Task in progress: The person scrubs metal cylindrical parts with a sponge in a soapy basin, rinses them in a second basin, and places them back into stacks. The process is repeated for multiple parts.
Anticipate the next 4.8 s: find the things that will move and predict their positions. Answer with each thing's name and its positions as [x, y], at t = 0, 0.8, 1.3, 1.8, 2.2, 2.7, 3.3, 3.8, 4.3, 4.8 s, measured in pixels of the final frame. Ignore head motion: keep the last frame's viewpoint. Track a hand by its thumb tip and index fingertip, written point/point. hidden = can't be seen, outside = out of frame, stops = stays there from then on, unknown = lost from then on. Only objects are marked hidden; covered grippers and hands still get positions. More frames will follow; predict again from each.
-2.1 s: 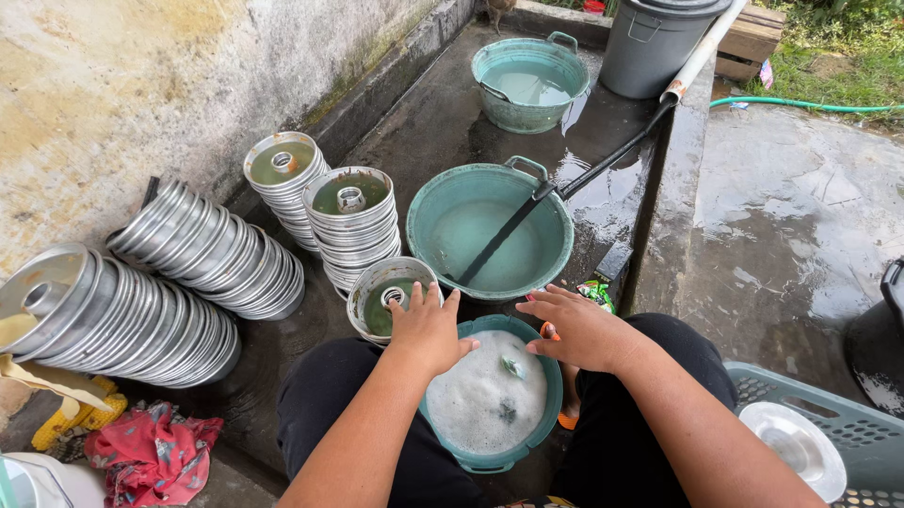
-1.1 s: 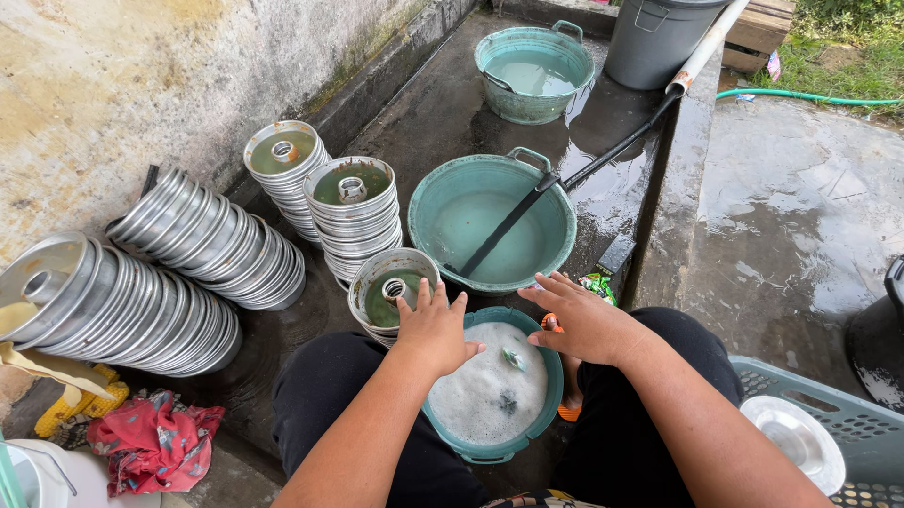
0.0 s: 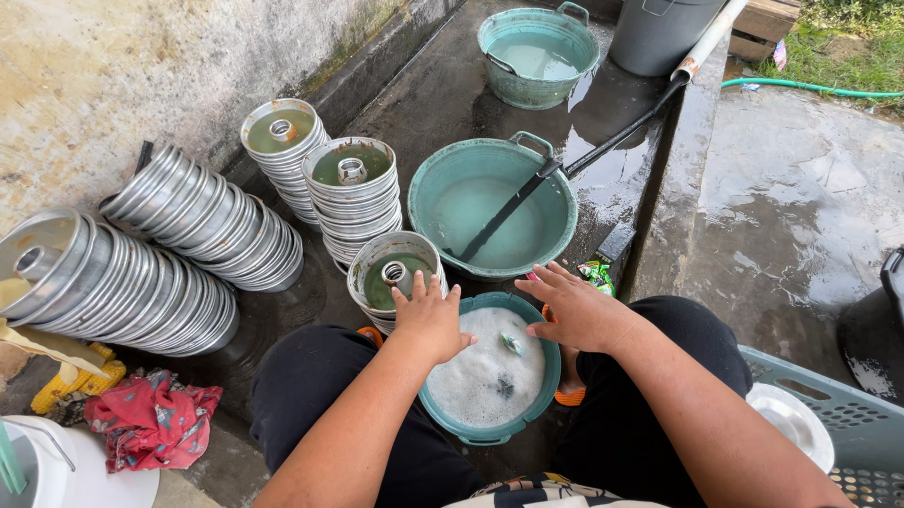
aluminium ring cake pan: [394, 274] [394, 274] [394, 274] [394, 274] [394, 274] [394, 274] [390, 287] [380, 275] [342, 270] [347, 264]
blue-green scouring pad: [504, 385] [504, 385] [504, 385] [504, 385] [494, 384] [484, 382] [481, 388] [480, 385] [488, 390] [483, 376]
left hand: [474, 341]/[455, 286] [487, 355]/[472, 298] [484, 357]/[471, 302] [430, 341]/[408, 297] [390, 332]/[366, 300] [379, 320]/[342, 301] [363, 318]/[353, 318] [369, 308]/[353, 290] [331, 288]/[302, 291] [385, 310]/[336, 258]
right hand: [528, 334]/[520, 279] [524, 344]/[511, 292] [517, 351]/[498, 304] [477, 356]/[457, 325] [462, 402]/[447, 367] [478, 364]/[480, 365] [480, 389]/[487, 383] [492, 403]/[481, 384] [499, 397]/[484, 384] [482, 362]/[489, 369]

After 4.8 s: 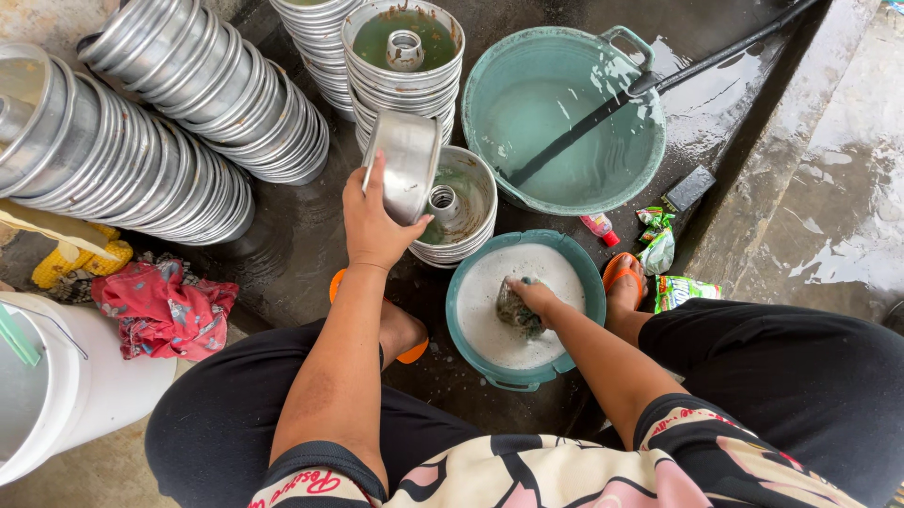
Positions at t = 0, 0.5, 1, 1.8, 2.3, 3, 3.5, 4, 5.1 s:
aluminium ring cake pan: [403, 167] [427, 177] [470, 214] [488, 193] [417, 168] [424, 170] [434, 178] [428, 181] [437, 204]
blue-green scouring pad: [518, 306] [490, 233] [481, 261] [497, 248] [511, 267] [484, 293] [503, 269] [520, 275] [440, 241]
left hand: [427, 221]/[378, 150] [434, 205]/[371, 158] [438, 196]/[414, 171] [474, 211]/[417, 179] [413, 183]/[350, 167] [413, 190]/[367, 169] [419, 188]/[376, 165] [419, 187]/[370, 165] [406, 199]/[390, 170]
right hand: [513, 286]/[517, 293] [489, 207]/[479, 198] [492, 279]/[463, 254] [481, 270]/[485, 241] [505, 253]/[511, 253] [482, 298]/[489, 301] [513, 262]/[509, 255] [519, 254]/[545, 251] [448, 254]/[460, 228]

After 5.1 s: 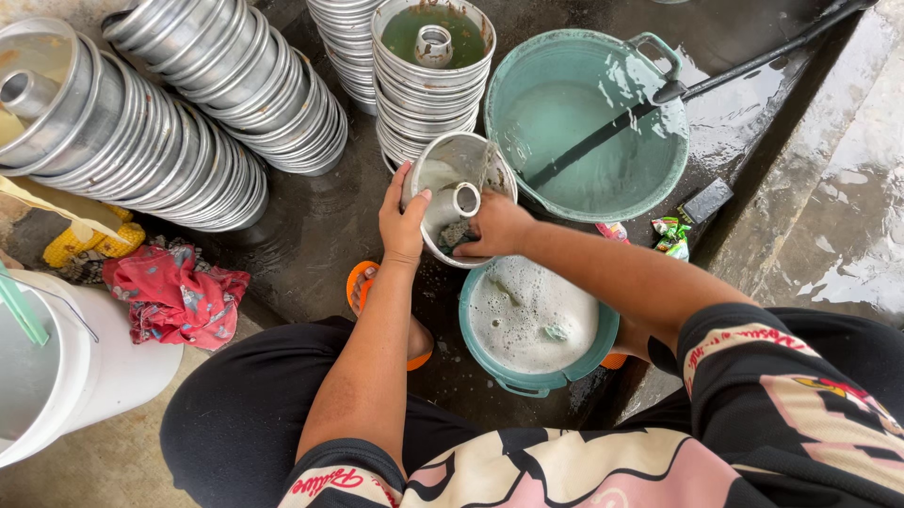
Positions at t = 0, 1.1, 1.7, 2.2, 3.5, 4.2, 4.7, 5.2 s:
aluminium ring cake pan: [460, 198] [434, 170] [386, 138] [354, 126] [336, 131] [442, 187] [471, 204] [471, 205]
blue-green scouring pad: [458, 236] [450, 205] [413, 170] [389, 149] [375, 150] [433, 223] [467, 164] [450, 224]
short stack of ring cake pans: hidden [468, 222] [346, 205] [348, 184] stops
tall stack of ring cake pans: [431, 76] [431, 76] [431, 76] [431, 76] [405, 67] [407, 83] stops
left hand: [424, 192]/[409, 162] [397, 173]/[368, 146] [350, 159]/[313, 141] [322, 163]/[285, 149] [304, 167]/[269, 161] [416, 204]/[379, 174] [436, 198]/[420, 163] [442, 196]/[419, 171]
right hand: [462, 250]/[474, 224] [498, 214]/[508, 179] [395, 196]/[390, 196] [438, 76]/[460, 43] [427, 115]/[409, 105] [417, 230]/[407, 223] [484, 217]/[466, 193] [440, 228]/[438, 209]

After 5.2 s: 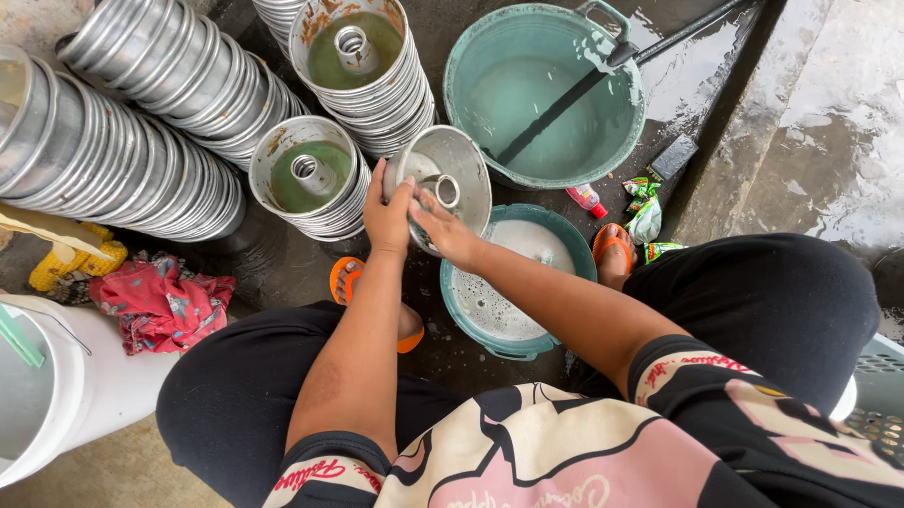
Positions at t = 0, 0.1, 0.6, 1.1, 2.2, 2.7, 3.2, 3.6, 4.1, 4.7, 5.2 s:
aluminium ring cake pan: [439, 188] [431, 190] [451, 194] [459, 198] [460, 212] [452, 211] [402, 170] [445, 196] [435, 179] [427, 204] [394, 191]
blue-green scouring pad: [421, 209] [428, 243] [447, 243] [459, 240] hidden hidden [444, 196] [456, 181] [426, 174] [447, 234] [485, 253]
left hand: [408, 181]/[384, 160] [401, 176]/[385, 158] [429, 182]/[400, 161] [430, 188]/[410, 161] [464, 208]/[434, 172] [455, 220]/[425, 164] [401, 190]/[355, 150] [408, 183]/[392, 154] [412, 190]/[375, 161] [408, 197]/[384, 169] [408, 199]/[352, 172]
right hand: [410, 214]/[408, 196] [427, 256]/[417, 227] [452, 254]/[433, 230] [452, 249]/[450, 233] [441, 220]/[434, 203] [432, 198]/[428, 183] [449, 181]/[438, 187] [460, 181]/[435, 164] [418, 224]/[414, 222] [450, 238]/[431, 220] [492, 257]/[490, 246]

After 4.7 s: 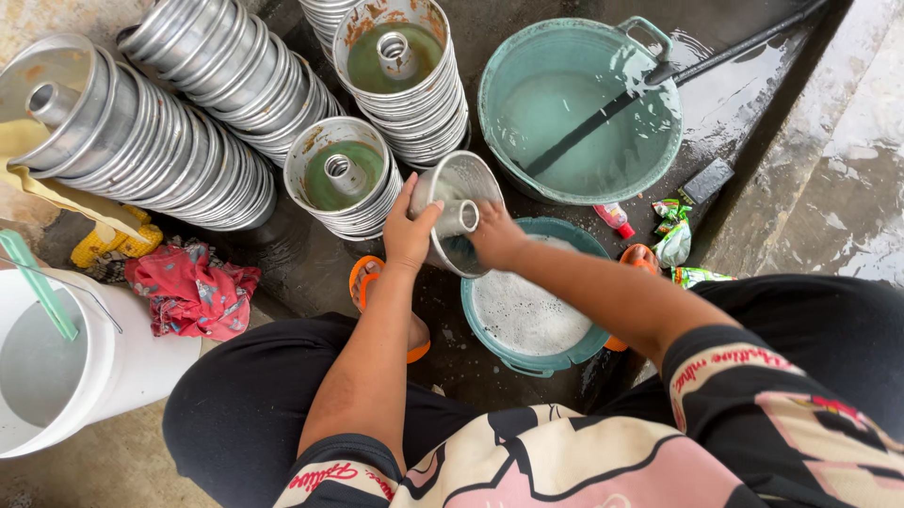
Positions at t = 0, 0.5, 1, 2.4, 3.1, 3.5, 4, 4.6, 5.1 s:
aluminium ring cake pan: [458, 213] [425, 198] [436, 196] [445, 194] [446, 197] [470, 199] [445, 190] [443, 201] [440, 174]
blue-green scouring pad: [473, 243] [509, 264] [511, 273] [427, 206] hidden hidden [478, 194] [438, 235] [447, 208]
left hand: [440, 205]/[417, 176] [438, 207]/[385, 177] [412, 199]/[379, 184] [404, 184]/[393, 176] [416, 169]/[430, 182] [457, 192]/[454, 189] [424, 176]/[433, 182] [377, 174]/[404, 177] [415, 173]/[382, 154]
right hand: [477, 247]/[458, 228] [516, 268]/[515, 257] [517, 253]/[505, 253] [435, 224]/[426, 208] [444, 198]/[441, 180] [468, 143]/[447, 156] [454, 161]/[446, 160] [431, 240]/[421, 232] [429, 201]/[418, 196]

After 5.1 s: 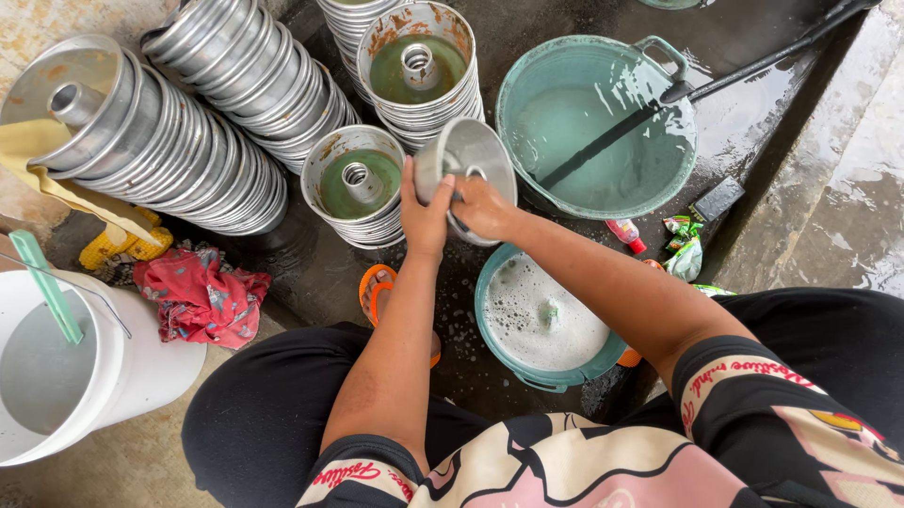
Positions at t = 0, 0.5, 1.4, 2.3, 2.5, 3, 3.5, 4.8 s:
aluminium ring cake pan: [465, 179] [502, 221] [492, 186] [502, 204] [519, 194] [508, 217] [499, 161] [561, 142]
blue-green scouring pad: [472, 214] [482, 190] [559, 161] [544, 203] [538, 192] [519, 159] [537, 215] [564, 270]
left hand: [441, 178]/[407, 159] [467, 196]/[466, 174] [422, 184]/[455, 186] [479, 173]/[487, 178] [527, 206]/[518, 190] [508, 185]/[507, 174] [469, 164]/[473, 153] [584, 191]/[586, 187]
right hand: [453, 206]/[442, 200] [513, 200]/[489, 190] [533, 171]/[526, 157] [517, 186]/[517, 188] [554, 155]/[529, 170] [519, 164]/[520, 147] [551, 180]/[538, 177] [624, 177]/[615, 174]

